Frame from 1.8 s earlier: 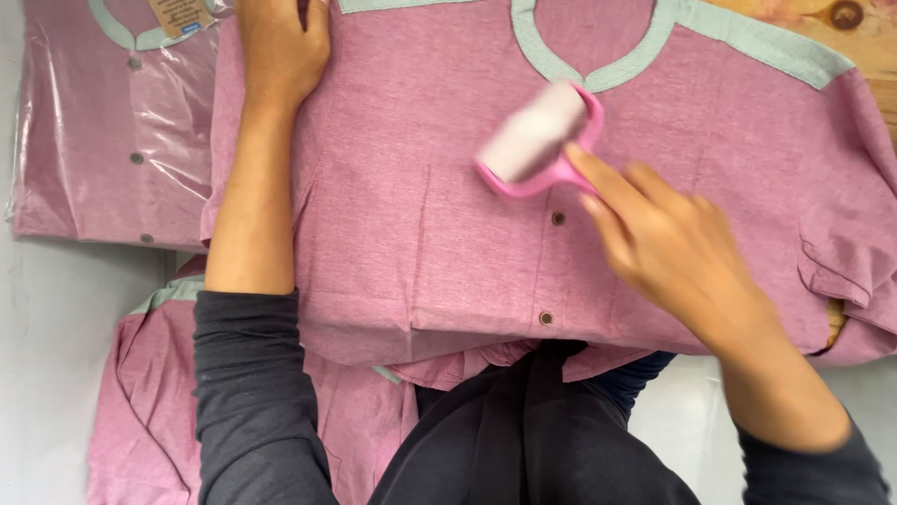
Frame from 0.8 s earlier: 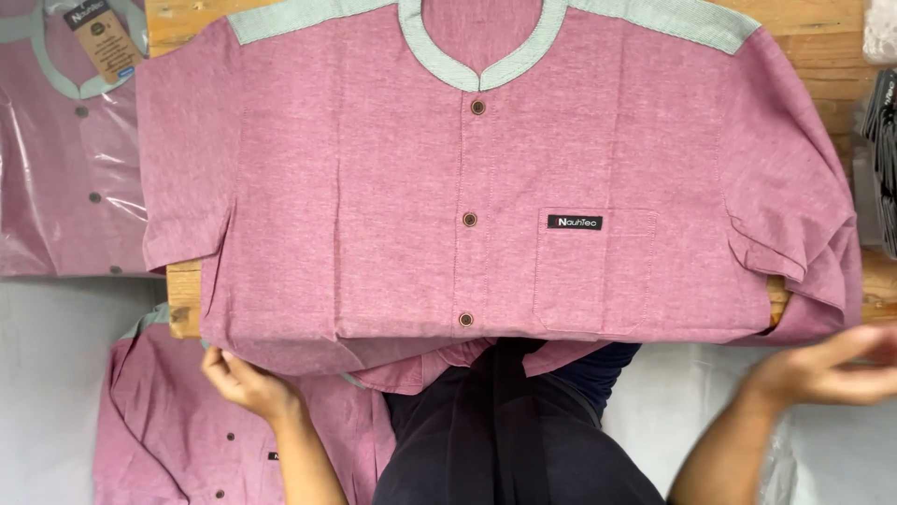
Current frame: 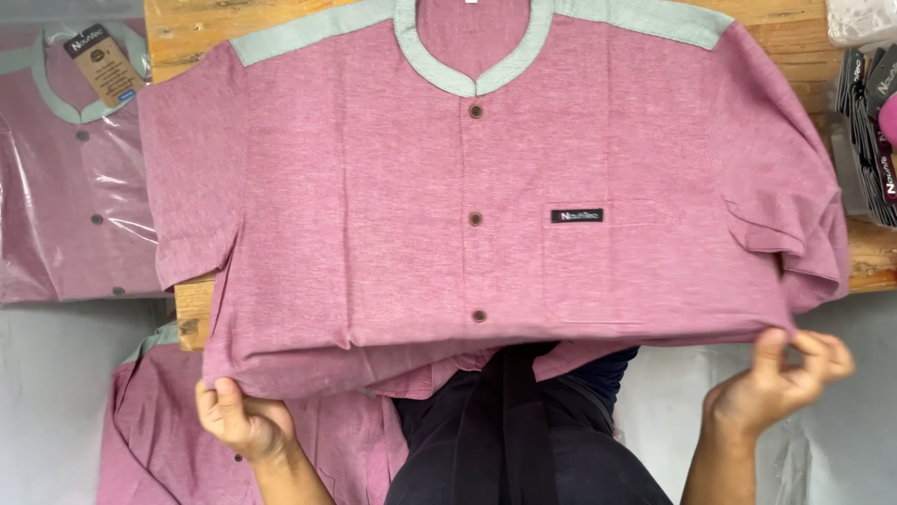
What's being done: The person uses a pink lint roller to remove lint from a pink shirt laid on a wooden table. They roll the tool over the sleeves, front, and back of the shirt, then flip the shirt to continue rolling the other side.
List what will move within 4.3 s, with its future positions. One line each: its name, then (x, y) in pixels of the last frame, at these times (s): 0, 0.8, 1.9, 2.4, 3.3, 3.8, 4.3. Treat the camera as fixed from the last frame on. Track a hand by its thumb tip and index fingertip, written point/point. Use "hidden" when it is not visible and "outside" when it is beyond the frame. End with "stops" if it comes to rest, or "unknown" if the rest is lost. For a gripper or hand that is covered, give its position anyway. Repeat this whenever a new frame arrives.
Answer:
pink lint roller: (890, 121) (890, 121) (890, 121) (890, 121) (890, 121) outside (570, 116)
pink buttoned shirt: (479, 199) (470, 162) (472, 165) (470, 164) (479, 160) stops
left hand: (222, 379)/(224, 388) outside/(166, 24) (189, 31)/outside (197, 26)/outside (205, 24)/outside stops
right hand: (779, 328)/(786, 341) outside outside outside (744, 277)/(770, 230) outside (612, 169)/(606, 124)

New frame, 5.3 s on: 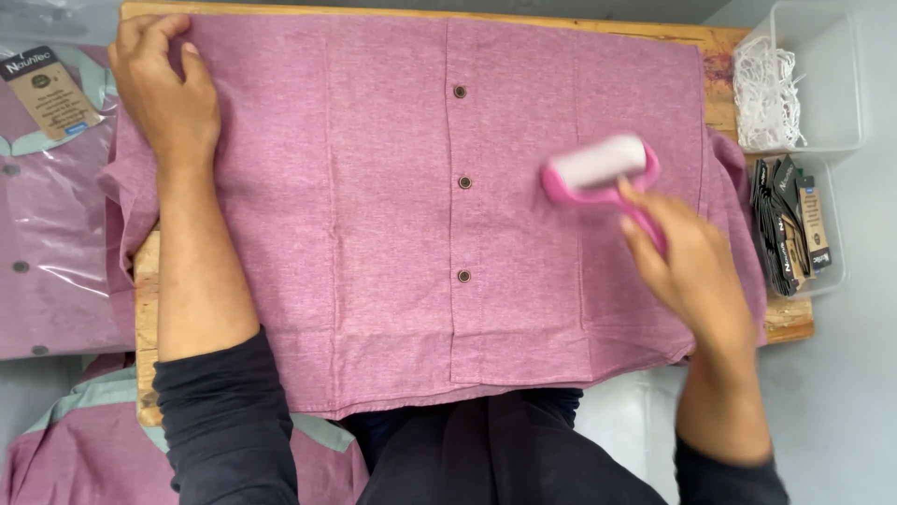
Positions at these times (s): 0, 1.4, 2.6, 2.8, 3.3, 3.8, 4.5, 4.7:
pink lint roller: (608, 182) (611, 76) (683, 236) (698, 316) (675, 55) (707, 310) (563, 57) (599, 190)
right hand: (628, 222)/(620, 188) (619, 120)/(617, 81) (693, 286)/(698, 241) (709, 364)/(714, 318) (679, 87)/(688, 53) (716, 362)/(717, 311) (570, 102)/(575, 55) (609, 248)/(613, 202)

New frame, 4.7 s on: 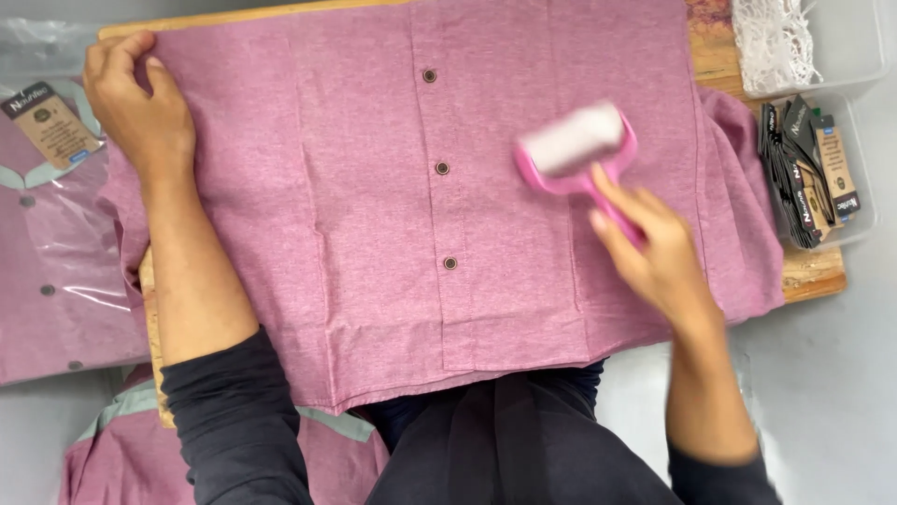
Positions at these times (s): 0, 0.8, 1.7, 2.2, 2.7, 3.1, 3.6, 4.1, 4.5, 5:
pink lint roller: (582, 160) (473, 81) (472, 8) (682, 284) (486, 198) (712, 247) (530, 200) (650, 187) (552, 130) (686, 186)
right hand: (598, 220)/(598, 171) (500, 129)/(485, 81) (504, 41)/(493, 1) (726, 331)/(705, 285) (540, 223)/(517, 200) (764, 266)/(741, 235) (576, 218)/(549, 200) (711, 210)/(675, 179) (602, 157)/(580, 123) (734, 232)/(715, 180)

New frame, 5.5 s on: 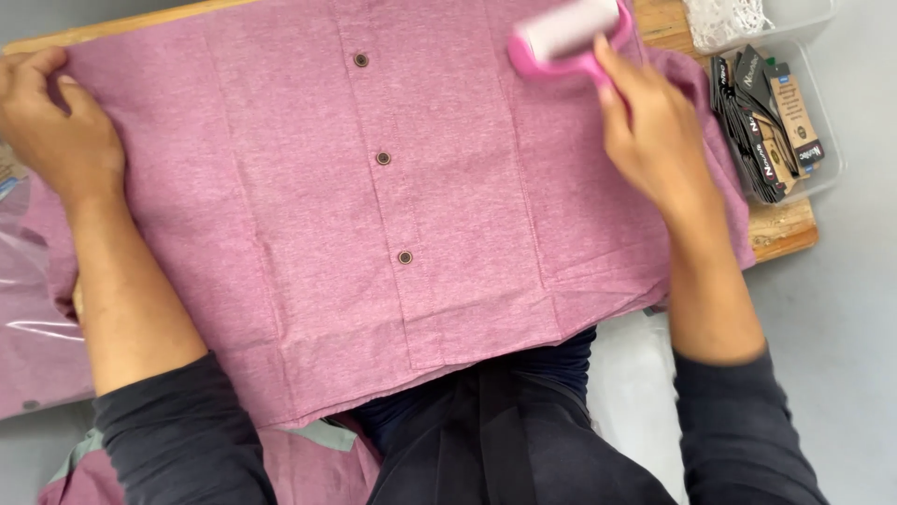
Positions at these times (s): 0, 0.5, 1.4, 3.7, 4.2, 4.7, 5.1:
pink lint roller: (577, 48) (657, 188) (686, 198) (673, 256) (397, 64) (509, 161) outside
right hand: (608, 88)/(598, 42) (689, 237)/(686, 184) (748, 241)/(719, 198) (750, 302)/(722, 255) (442, 116)/(422, 60) (551, 209)/(529, 153) (414, 17)/outside

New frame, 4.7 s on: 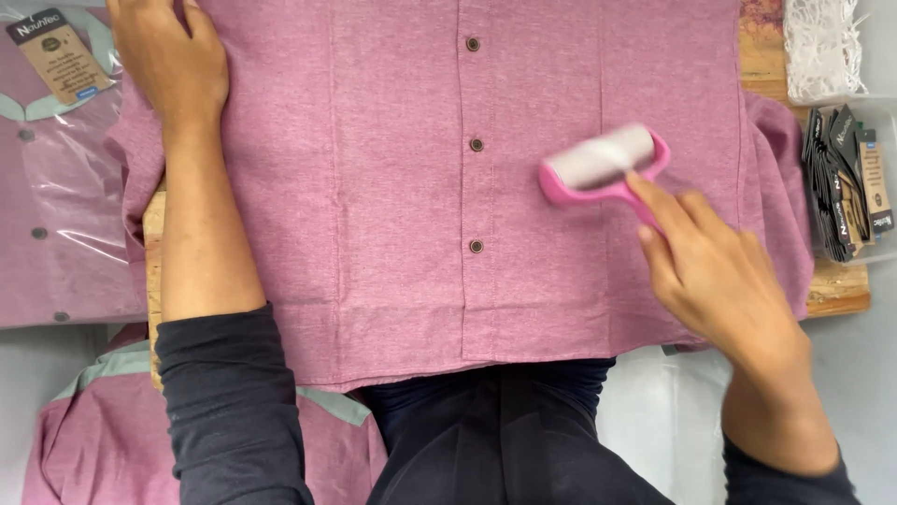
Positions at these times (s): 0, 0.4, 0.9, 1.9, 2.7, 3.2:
pink lint roller: (610, 175) outside (676, 299) (710, 285) (693, 30) (747, 304)
left hand: (182, 3)/outside (178, 11)/outside (179, 10)/outside (179, 7)/outside (174, 8)/outside (205, 36)/outside
right hand: (645, 229)/(631, 172) (547, 18)/outside (721, 363)/(700, 297) (745, 353)/(739, 291) (713, 78)/(713, 34) (786, 372)/(777, 317)

